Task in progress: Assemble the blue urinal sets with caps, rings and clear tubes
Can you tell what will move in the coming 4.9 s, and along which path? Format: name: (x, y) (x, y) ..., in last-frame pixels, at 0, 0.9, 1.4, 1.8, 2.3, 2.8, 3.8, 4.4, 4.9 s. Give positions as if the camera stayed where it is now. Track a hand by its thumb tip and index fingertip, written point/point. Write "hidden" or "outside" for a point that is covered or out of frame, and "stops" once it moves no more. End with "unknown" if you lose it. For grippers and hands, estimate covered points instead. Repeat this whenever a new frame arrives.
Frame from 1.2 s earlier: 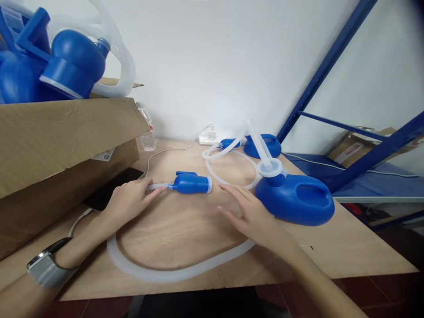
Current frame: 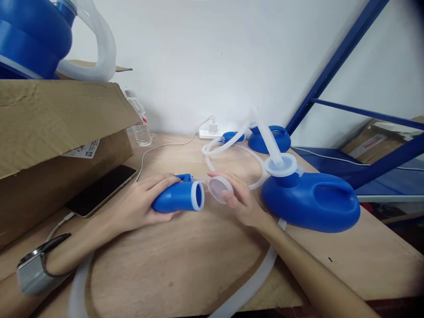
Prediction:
blue receiver cup with handle: (178, 197) (184, 211) (171, 194) (171, 192) (180, 190) (201, 190) stops
clear corrugated tube with jug lid: (248, 290) (248, 290) (248, 290) (248, 290) (248, 290) (256, 283) (261, 285) (261, 286) (242, 288)
small translucent cap: (220, 189) (207, 193) (218, 197) (227, 179) hidden hidden hidden hidden hidden
small white ring: (198, 196) (207, 217) (192, 195) (194, 192) hidden hidden hidden hidden hidden
left hand: (178, 210)/(183, 180) (172, 210)/(193, 194) (168, 206)/(176, 177) (172, 204)/(176, 175) (175, 205)/(181, 178) (176, 201)/(179, 193) (179, 192)/(172, 200) (179, 194)/(174, 200) (177, 207)/(171, 196)
right hand: (215, 191)/(206, 176) (200, 193)/(200, 197) (209, 178)/(207, 187) (229, 167)/(229, 171) (201, 180)/(197, 170) (201, 205)/(203, 177) (203, 202)/(203, 178) (209, 196)/(201, 178) (202, 207)/(202, 179)

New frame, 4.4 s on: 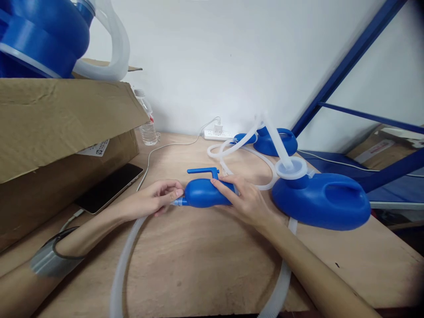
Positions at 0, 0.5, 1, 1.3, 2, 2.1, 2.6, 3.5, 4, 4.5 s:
blue receiver cup with handle: (207, 193) (207, 193) (211, 190) (216, 186) (208, 193) (207, 193) (207, 196) (210, 195) stops
clear corrugated tube with jug lid: (280, 292) (256, 292) (267, 291) (273, 289) (266, 292) (263, 295) (236, 306) (225, 303) (237, 301) (242, 307)
left hand: (189, 195)/(182, 200) (185, 208)/(178, 196) (185, 202)/(186, 190) (184, 196)/(185, 193) (193, 202)/(190, 189) (196, 207)/(186, 195) (195, 209)/(184, 199) (190, 206)/(178, 201) (183, 198)/(182, 201) (188, 211)/(182, 213)
right hand: (217, 198)/(210, 179) (210, 209)/(210, 180) (214, 203)/(212, 175) (219, 197)/(218, 170) (208, 201)/(207, 177) (207, 202)/(208, 177) (209, 207)/(207, 182) (212, 205)/(209, 181) (213, 206)/(211, 178) (213, 203)/(209, 182)

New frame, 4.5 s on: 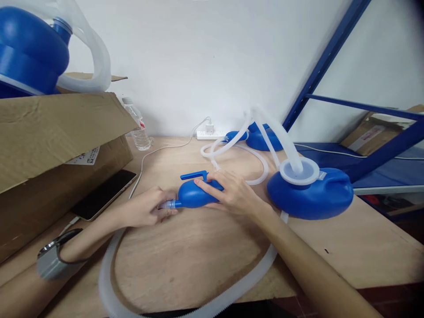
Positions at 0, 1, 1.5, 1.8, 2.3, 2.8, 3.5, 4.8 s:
blue receiver cup with handle: (199, 193) (203, 187) (202, 190) (210, 176) (193, 185) (186, 194) (180, 191) (181, 190)
clear corrugated tube with jug lid: (229, 296) (255, 289) (234, 294) (194, 289) (222, 244) stops
small white ring: hidden hidden hidden hidden hidden (211, 191) (203, 184) (209, 189)
left hand: (178, 211)/(173, 214) (180, 201)/(182, 196) (182, 199)/(173, 211) (173, 199)/(158, 215) (186, 205)/(185, 162) (183, 203)/(180, 177) (179, 198)/(175, 176) (172, 195)/(179, 175)
right hand: (202, 201)/(196, 181) (204, 197)/(200, 175) (207, 192)/(198, 181) (219, 182)/(206, 174) (193, 200)/(197, 176) (198, 197)/(197, 174) (199, 194)/(203, 195) (205, 198)/(206, 203)

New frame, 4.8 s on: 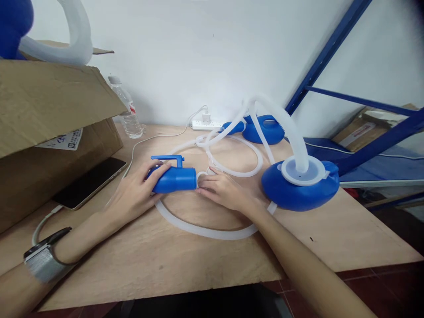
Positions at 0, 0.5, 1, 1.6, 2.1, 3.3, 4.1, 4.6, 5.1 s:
blue urinal jug: (300, 188) (300, 188) (300, 188) (293, 190) (292, 190) (299, 192) (298, 193) (306, 198) (304, 200)
blue receiver cup with handle: (174, 179) (170, 174) (171, 171) (172, 171) (180, 171) stops
clear corrugated tube with jug lid: (212, 233) (212, 233) (212, 233) (212, 233) (225, 236) (230, 233) (224, 228) (244, 231) (244, 231)
left hand: (163, 184)/(171, 163) (167, 185)/(166, 159) (164, 181)/(165, 162) (165, 179)/(168, 162) (291, 167)/(279, 175) (313, 182)/(274, 179) (249, 153)/(234, 156) (310, 186)/(288, 185) (311, 179)/(291, 183)
right hand: (199, 188)/(199, 193) (196, 192)/(196, 193) (195, 192)/(199, 192) (292, 185)/(303, 151) (285, 184)/(303, 166) (269, 173)/(280, 169) (273, 179)/(285, 169) (278, 177)/(284, 171) (275, 178)/(289, 180)

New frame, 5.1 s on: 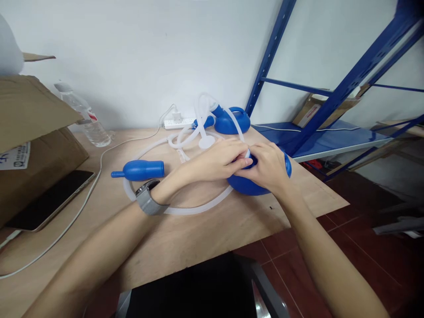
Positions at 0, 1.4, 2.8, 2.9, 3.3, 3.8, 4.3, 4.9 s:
blue receiver cup with handle: (142, 170) (142, 170) (142, 170) (142, 170) (127, 165) (133, 166) (135, 169) (136, 170)
small white ring: (171, 180) (171, 180) (171, 180) (171, 180) (147, 161) (152, 162) (165, 157) (169, 162)
left hand: (252, 158)/(237, 164) (254, 168)/(240, 174) (174, 187)/(179, 178) (172, 182)/(178, 172) (151, 167)/(154, 159) (152, 172)/(158, 159) (158, 174)/(151, 147) (164, 179)/(151, 151)
right hand: (233, 163)/(245, 162) (241, 169)/(244, 160) (230, 171)/(238, 158) (230, 171)/(236, 142) (159, 181)/(158, 163) (161, 179)/(156, 159) (162, 162)/(162, 141) (162, 161)/(162, 149)

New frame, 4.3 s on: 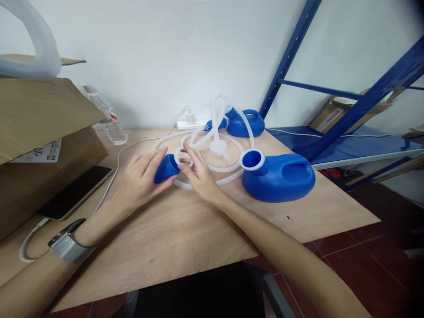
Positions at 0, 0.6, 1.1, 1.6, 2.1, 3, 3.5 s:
blue receiver cup with handle: (164, 169) (166, 170) (169, 170) (167, 170) (155, 158) (165, 163) (164, 162)
small translucent cap: hidden hidden hidden hidden (196, 172) (196, 157) (190, 154)
small white ring: (184, 157) (187, 162) (194, 159) (195, 158) (180, 151) (189, 156) (187, 155)
left hand: (174, 174)/(170, 147) (179, 180)/(169, 151) (175, 184)/(169, 158) (175, 187)/(171, 156) (156, 164)/(151, 149) (166, 176)/(158, 155) (166, 173)/(157, 154)
right hand: (178, 163)/(178, 141) (178, 162)/(178, 149) (190, 156)/(183, 148) (187, 156)/(179, 147) (192, 178)/(188, 164) (188, 170)/(191, 135) (189, 157)/(188, 143)

